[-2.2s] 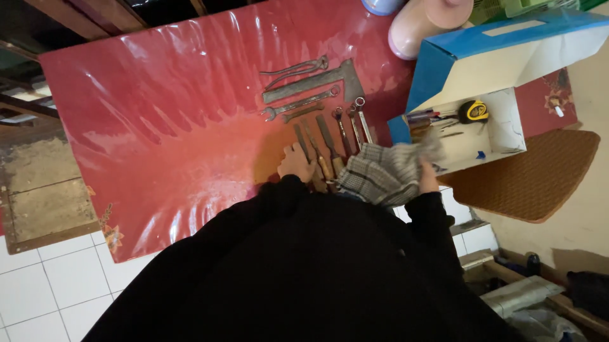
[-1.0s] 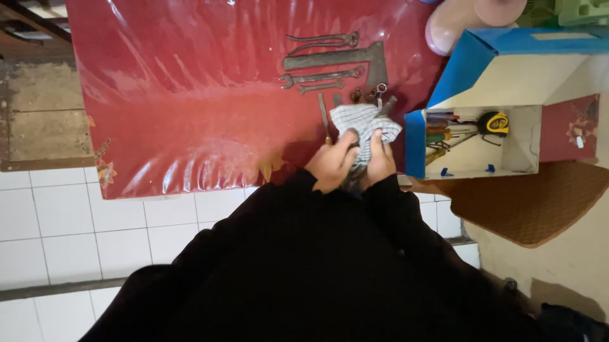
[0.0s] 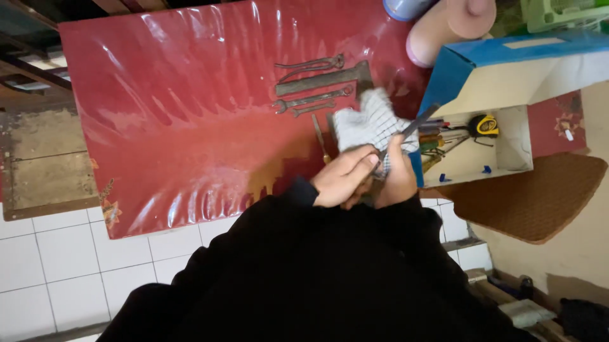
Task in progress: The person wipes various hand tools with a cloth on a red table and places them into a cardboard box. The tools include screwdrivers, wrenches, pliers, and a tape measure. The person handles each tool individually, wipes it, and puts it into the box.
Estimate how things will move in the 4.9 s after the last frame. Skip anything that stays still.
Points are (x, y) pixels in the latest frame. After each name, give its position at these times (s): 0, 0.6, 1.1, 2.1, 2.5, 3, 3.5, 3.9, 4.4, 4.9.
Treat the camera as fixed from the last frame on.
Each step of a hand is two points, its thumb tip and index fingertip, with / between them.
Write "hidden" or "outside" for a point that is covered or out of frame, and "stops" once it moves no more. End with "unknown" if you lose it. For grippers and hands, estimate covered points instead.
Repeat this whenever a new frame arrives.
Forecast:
checkered cloth: (373, 128) (398, 115) (362, 109) (395, 160) (524, 166) (492, 175) (450, 177) (440, 166) (448, 153) (397, 182)
dark flat file: (400, 138) (350, 155) (384, 158) (451, 166) (429, 176) (520, 151) (441, 154) stops
thin file with orange handle: (321, 141) (321, 141) (321, 141) (321, 141) (321, 141) (321, 141) (321, 141) (321, 141) (321, 141) (358, 143)
left hand: (369, 152)/(376, 165) (336, 138)/(349, 165) (352, 158)/(349, 161) (421, 185)/(419, 179) (463, 178)/(459, 174) (517, 184)/(517, 166) (437, 180)/(428, 171) (421, 188)/(413, 180) (438, 186)/(436, 168) (347, 168)/(334, 165)
right hand: (408, 152)/(390, 157) (467, 88)/(434, 76) (364, 131)/(384, 109) (443, 165)/(428, 157) (602, 171)/(574, 145) (514, 160)/(496, 159) (477, 146)/(478, 152) (469, 142)/(457, 149) (456, 180)/(458, 160) (418, 181)/(418, 168)

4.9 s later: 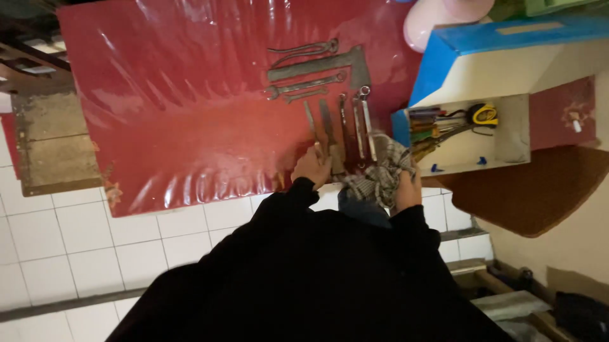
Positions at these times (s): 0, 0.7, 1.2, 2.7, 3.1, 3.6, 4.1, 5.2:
checkered cloth: (381, 174) (351, 156) (346, 127) (402, 165) (342, 167) (392, 182) (403, 182) (445, 150)
thin file with orange handle: (315, 138) (289, 132) hidden (320, 138) (338, 154) (361, 175) (422, 155) (451, 116)
left hand: (329, 159)/(318, 155) (289, 144)/(283, 135) (321, 149)/(323, 137) (299, 141)/(307, 125) (312, 183)/(332, 163) (304, 183)/(333, 174) (381, 188)/(407, 162) (358, 156)/(351, 151)
right hand: (401, 174)/(404, 160) (373, 152)/(366, 156) (359, 123)/(348, 127) (431, 162)/(409, 147) (350, 159)/(346, 152) (436, 175)/(420, 165) (414, 164)/(401, 157) (470, 123)/(446, 133)

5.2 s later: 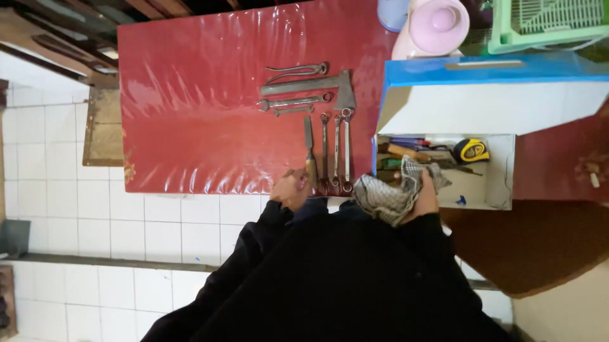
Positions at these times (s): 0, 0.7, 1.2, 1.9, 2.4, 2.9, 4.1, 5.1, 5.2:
checkered cloth: (395, 191) (346, 161) (261, 111) (256, 118) (282, 117) (248, 128) (280, 133) (256, 129) (239, 129)
wide chisel with wooden handle: (310, 152) (288, 153) (259, 154) (247, 140) (246, 140) (266, 133) (266, 158) (254, 137) (255, 152)
left hand: (309, 180)/(306, 175) (278, 166)/(271, 159) (234, 149)/(235, 139) (216, 139)/(209, 131) (212, 143)/(203, 136) (212, 139)/(224, 143) (238, 159)/(235, 148) (211, 145)/(209, 138) (222, 152)/(222, 139)
right hand: (424, 168)/(398, 174) (349, 157)/(360, 155) (283, 106)/(265, 98) (251, 116)/(265, 119) (294, 105)/(299, 119) (256, 127)/(253, 117) (269, 130)/(298, 135) (269, 130)/(260, 130) (249, 131)/(250, 134)

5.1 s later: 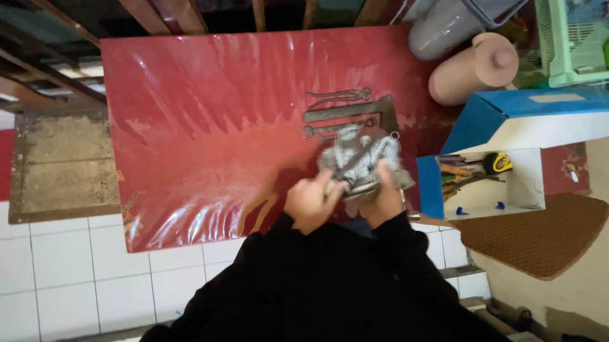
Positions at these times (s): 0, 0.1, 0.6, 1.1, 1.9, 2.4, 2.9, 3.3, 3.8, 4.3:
checkered cloth: (364, 161) (346, 163) (379, 162) (387, 181) (347, 164) (346, 174) (392, 161) (450, 172) (514, 193) (520, 179)
wide chisel with wooden handle: (347, 168) (343, 183) (351, 186) (336, 179) (318, 190) (338, 189) (359, 188) (392, 196) (489, 172) (479, 175)
left hand: (344, 185)/(332, 177) (345, 191)/(341, 177) (351, 197)/(339, 186) (331, 194)/(317, 188) (319, 199)/(311, 181) (322, 207)/(315, 190) (345, 207)/(339, 191) (410, 210)/(402, 192) (506, 198)/(507, 182) (478, 180)/(481, 174)
right hand: (384, 163)/(368, 162) (364, 165)/(359, 168) (398, 154)/(389, 155) (413, 167)/(392, 153) (348, 160)/(355, 148) (339, 172)/(343, 167) (397, 155)/(396, 148) (463, 175)/(445, 169) (519, 188)/(519, 197) (511, 174)/(512, 180)

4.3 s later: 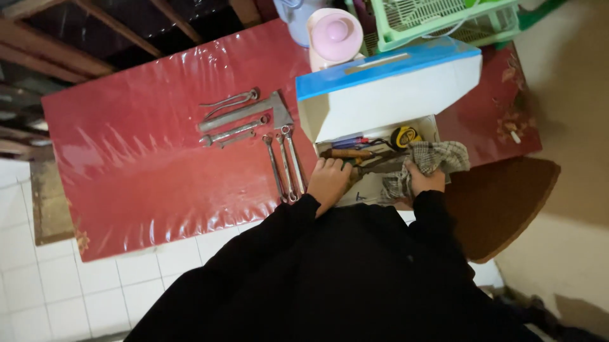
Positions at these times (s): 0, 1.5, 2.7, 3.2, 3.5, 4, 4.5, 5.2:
checkered cloth: (426, 166) (293, 192) (229, 154) (193, 155) (189, 166) (167, 182) (180, 190) (222, 190)
dark ring wrench: (275, 168) (243, 176) (155, 188) (131, 188) (107, 196) (98, 190) (103, 189) (105, 177)
left hand: (344, 177)/(345, 170) (257, 197)/(252, 197) (179, 201)/(179, 210) (156, 203)/(161, 210) (145, 193)/(155, 190) (136, 189)/(143, 195) (139, 188)/(150, 194) (141, 178)/(148, 184)
right hand: (407, 162)/(426, 167) (287, 189)/(306, 189) (236, 142)/(233, 139) (188, 142)/(201, 130) (188, 147)/(184, 154) (170, 187)/(165, 155) (182, 177)/(183, 169) (224, 176)/(227, 172)

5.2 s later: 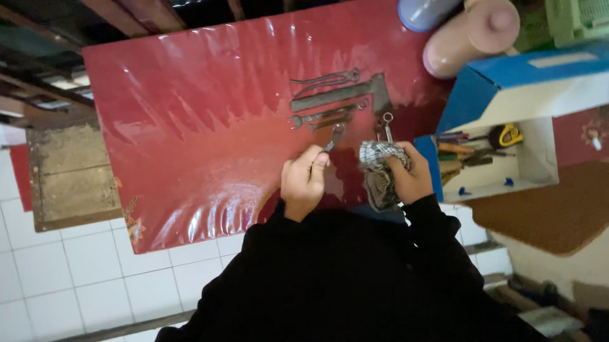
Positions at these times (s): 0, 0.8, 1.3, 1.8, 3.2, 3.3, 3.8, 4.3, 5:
checkered cloth: (381, 169) (427, 190) (486, 176) (442, 165) (417, 170) (414, 169) (460, 162) (460, 167) (460, 168)
dark ring wrench: (326, 149) (457, 155) (528, 131) (485, 141) hidden hidden hidden hidden hidden
steel ring wrench: (392, 167) (392, 167) (392, 167) (392, 167) (385, 136) (401, 147) (502, 146) (526, 140) hidden
left hand: (324, 153)/(325, 160) (463, 158)/(459, 153) (538, 138)/(527, 130) (491, 149)/(486, 137) (376, 147)/(371, 141) (389, 145)/(389, 137) (464, 162)/(457, 158) (472, 159)/(476, 143) (395, 156)/(376, 147)
right hand: (387, 154)/(386, 150) (423, 183)/(419, 179) (487, 174)/(475, 175) (458, 143)/(448, 158) (430, 157)/(423, 160) (429, 154)/(428, 159) (483, 148)/(468, 154) (499, 148)/(490, 167) (484, 144)/(456, 149)

